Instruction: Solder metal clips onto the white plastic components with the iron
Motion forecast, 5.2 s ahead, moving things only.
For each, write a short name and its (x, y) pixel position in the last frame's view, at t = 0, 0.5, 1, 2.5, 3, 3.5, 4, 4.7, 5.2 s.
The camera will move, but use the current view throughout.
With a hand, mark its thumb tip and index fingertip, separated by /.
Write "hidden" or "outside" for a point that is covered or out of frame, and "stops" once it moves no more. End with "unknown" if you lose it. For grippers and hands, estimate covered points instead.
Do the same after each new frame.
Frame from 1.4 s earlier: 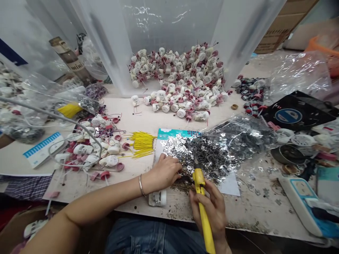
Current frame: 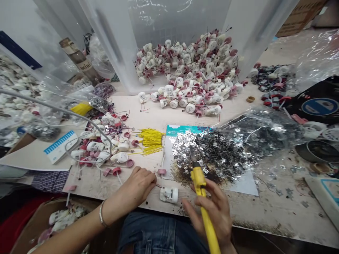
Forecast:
yellow soldering iron: (203, 200) (201, 204) (208, 203) hidden hidden hidden (210, 211) (211, 215) (212, 216)
white plastic component with pink cap: (169, 195) (185, 192) (190, 191) (194, 188) (194, 187) (194, 189) (188, 198) stops
left hand: (154, 184)/(155, 187) (169, 201)/(173, 201) (174, 198)/(173, 200) (186, 195)/(187, 199) (186, 195)/(186, 203) (189, 198)/(188, 195) (180, 180)/(183, 182) (180, 173)/(180, 179) (179, 174)/(180, 180)
right hand: (186, 200)/(189, 200) (195, 202)/(191, 199) (199, 201)/(197, 201) unknown

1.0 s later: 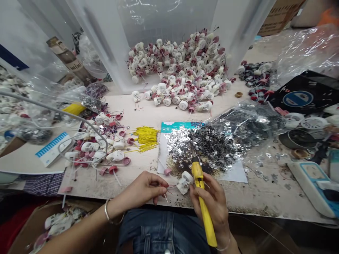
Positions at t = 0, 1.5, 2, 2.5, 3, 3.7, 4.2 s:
yellow soldering iron: (201, 193) hidden hidden hidden (204, 199) (204, 203) (205, 203)
white plastic component with pink cap: (185, 183) (188, 180) (188, 180) (188, 181) (183, 189) stops
left hand: (170, 191)/(169, 193) (181, 187)/(182, 191) (182, 187)/(181, 194) (184, 189)/(183, 187) (175, 174)/(178, 176) (175, 168)/(175, 173) (174, 168)/(176, 174)

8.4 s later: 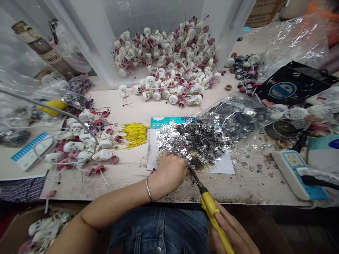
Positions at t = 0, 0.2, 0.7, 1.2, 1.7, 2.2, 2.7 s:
yellow soldering iron: (211, 210) (211, 210) (217, 206) (223, 202) (184, 196) (190, 186) (180, 195)
white plastic component with pink cap: hidden hidden hidden hidden (168, 184) (173, 175) (170, 186)
left hand: (185, 166)/(181, 174) (185, 166)/(180, 174) (185, 166)/(181, 174) (186, 170)/(181, 177) (168, 162)/(173, 159) (169, 187)/(171, 189) (169, 185)/(173, 185)

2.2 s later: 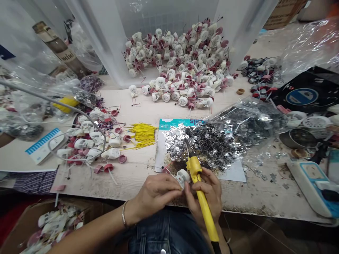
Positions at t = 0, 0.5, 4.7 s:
yellow soldering iron: (200, 192) (190, 200) hidden
white plastic component with pink cap: (182, 179) (179, 190) hidden
left hand: (179, 192)/(181, 194) (177, 189)/(182, 189) (131, 93)/(134, 91)
right hand: (187, 184)/(193, 190) (187, 194)/(186, 203) unknown

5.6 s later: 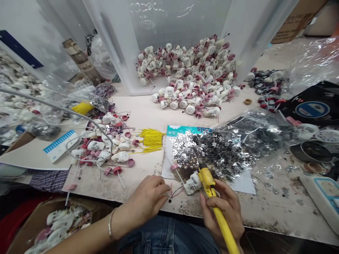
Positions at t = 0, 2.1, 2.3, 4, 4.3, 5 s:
yellow soldering iron: (213, 199) (230, 216) (225, 211) hidden (219, 208) (235, 206)
white plastic component with pink cap: (193, 184) (195, 183) (196, 183) (198, 198) (188, 193) (189, 193)
left hand: (164, 193)/(168, 194) (188, 185)/(186, 189) (191, 188)/(189, 181) (196, 175)/(193, 181) (181, 175)/(179, 180) (158, 143)/(158, 147)
right hand: (204, 197)/(207, 206) (224, 231)/(237, 220) (218, 211)/(217, 215) unknown

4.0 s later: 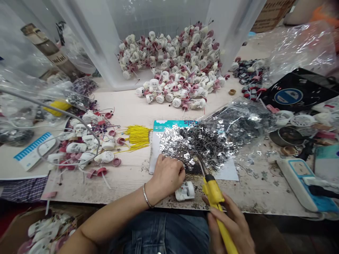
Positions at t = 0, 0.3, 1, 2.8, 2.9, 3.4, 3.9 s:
yellow soldering iron: hidden (204, 198) (218, 195) hidden (222, 208) (187, 199) (199, 189)
white plastic component with pink cap: (185, 191) (175, 188) (176, 187) hidden hidden (172, 188) (179, 180)
left hand: (182, 169)/(180, 175) (169, 170)/(167, 175) (144, 140)/(145, 144) (188, 172)/(186, 177) (188, 176)/(188, 182) (165, 172)/(175, 165) (174, 186)/(174, 191)

